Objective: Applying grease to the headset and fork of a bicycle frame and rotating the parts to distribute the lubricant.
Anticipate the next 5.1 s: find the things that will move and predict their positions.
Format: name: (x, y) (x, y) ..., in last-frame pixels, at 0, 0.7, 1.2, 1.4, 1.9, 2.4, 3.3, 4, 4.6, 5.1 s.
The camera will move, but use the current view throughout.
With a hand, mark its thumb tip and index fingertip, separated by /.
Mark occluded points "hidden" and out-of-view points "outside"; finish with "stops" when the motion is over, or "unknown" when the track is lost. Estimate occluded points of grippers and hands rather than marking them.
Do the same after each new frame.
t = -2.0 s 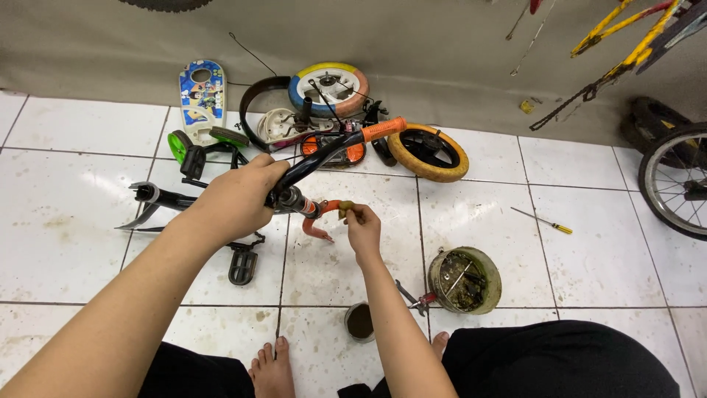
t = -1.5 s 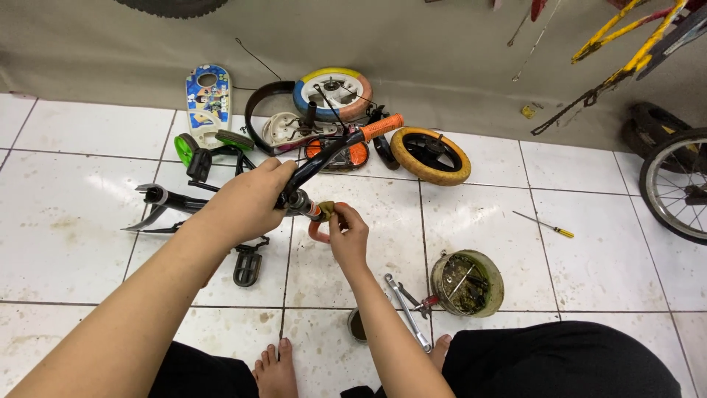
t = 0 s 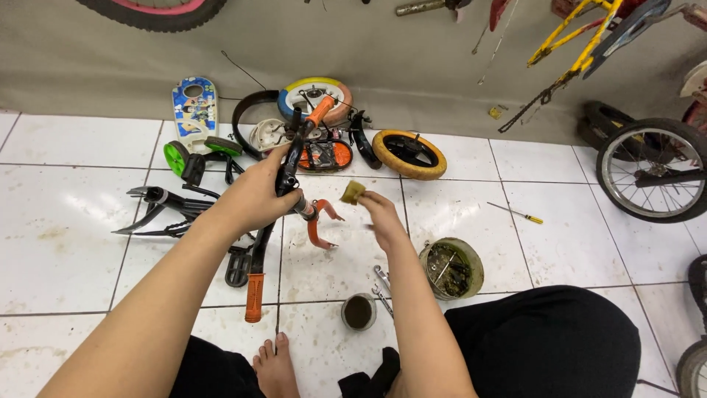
small yellow-green sponge: (352, 192) (338, 191) (334, 189) (330, 196) (314, 207) (304, 203) (327, 219) (318, 236) (324, 246) (324, 243)
right hand: (357, 196)/(361, 192) (341, 199)/(326, 192) (340, 194)/(329, 191) (331, 202)/(336, 194) (312, 212)/(315, 212) (302, 207)/(308, 208) (325, 223)/(328, 221) (319, 238)/(321, 240) (321, 247)/(323, 244) (322, 240)/(318, 235)

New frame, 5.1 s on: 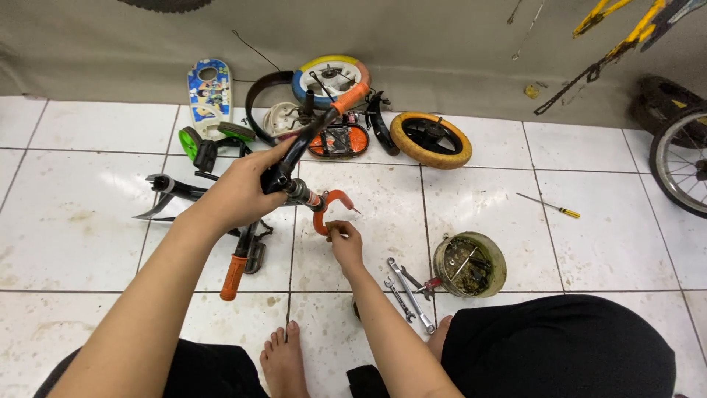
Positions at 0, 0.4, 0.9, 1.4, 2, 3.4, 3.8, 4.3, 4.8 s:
small yellow-green sponge: (334, 232) (329, 235) (335, 203) (340, 221) (335, 220) (350, 233) (346, 220) (333, 218) (361, 198)
left hand: (283, 194)/(294, 136) (288, 204)/(299, 156) (277, 163)/(303, 130) (279, 183)/(296, 155) (281, 193)/(287, 161) (290, 187)/(297, 153) (291, 187)/(298, 154) (293, 186)/(301, 152) (289, 187)/(299, 138)
right hand: (332, 229)/(328, 224) (327, 237)/(324, 230) (337, 210)/(335, 206) (336, 223)/(337, 218) (332, 221)/(332, 217) (349, 234)/(346, 233) (340, 221)/(334, 217) (328, 213)/(322, 213) (367, 196)/(363, 197)

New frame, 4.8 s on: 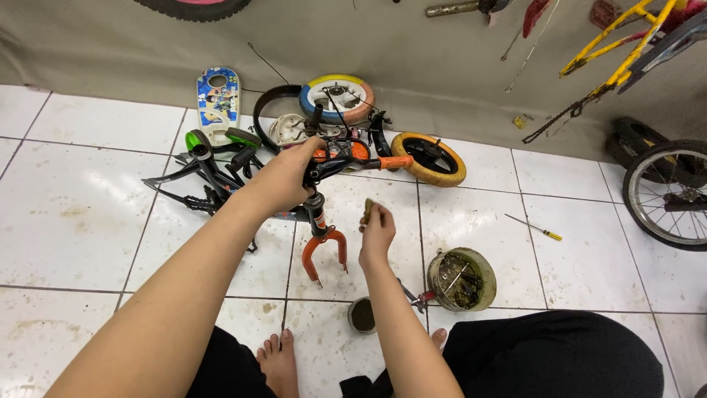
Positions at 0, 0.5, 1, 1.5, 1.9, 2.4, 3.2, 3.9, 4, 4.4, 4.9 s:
black bicycle frame with orange fork and grips: (308, 201) (309, 194) (314, 194) (344, 183) (372, 180) (395, 197) (387, 199) (356, 210) (347, 209) (351, 210) (355, 204)
small yellow-green sponge: (369, 208) (326, 135) (361, 173) (375, 130) (388, 131) (423, 138) (424, 143) (392, 159) (382, 163) (370, 169) (430, 157)
left hand: (309, 192)/(322, 146) (308, 181)/(309, 153) (315, 173)/(316, 151) (364, 170)/(348, 153) (359, 182)/(362, 165) (294, 214)/(267, 199) (284, 200)/(285, 184) (251, 200)/(247, 192) (241, 193)/(237, 188) (370, 238)/(339, 190) (351, 209)/(349, 190)
right hand: (375, 206)/(370, 207) (332, 141)/(333, 131) (369, 174)/(363, 170) (381, 131)/(373, 129) (390, 133)/(381, 130) (423, 135)/(415, 137) (420, 142)/(413, 143) (391, 160)/(377, 159) (381, 163)/(367, 163) (365, 168)/(356, 166) (430, 161)/(423, 159)

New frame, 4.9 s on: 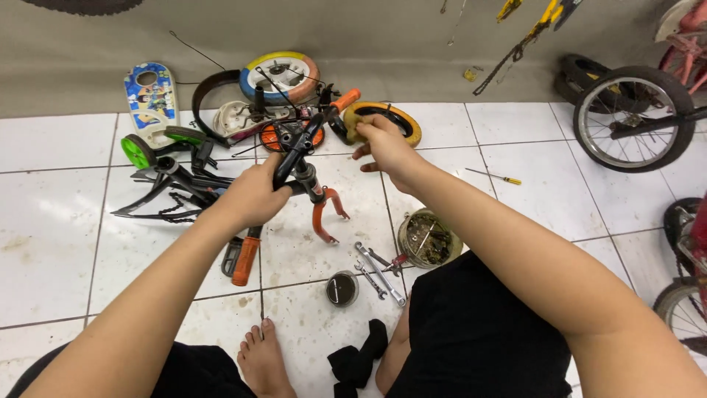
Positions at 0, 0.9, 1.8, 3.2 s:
black bicycle frame with orange fork and grips: (293, 185) (276, 199) (277, 191) (283, 170)
small yellow-green sponge: (353, 123) (332, 294) stops
black cloth: (358, 360) (344, 375) (333, 255) (355, 124)
left hand: (288, 191)/(285, 172) (256, 198)/(250, 205) (255, 153)/(256, 178) (207, 162)/(198, 153)
right hand: (358, 126)/(354, 126) (349, 365)/(326, 350) (305, 244)/(308, 231) (349, 58)/(359, 65)

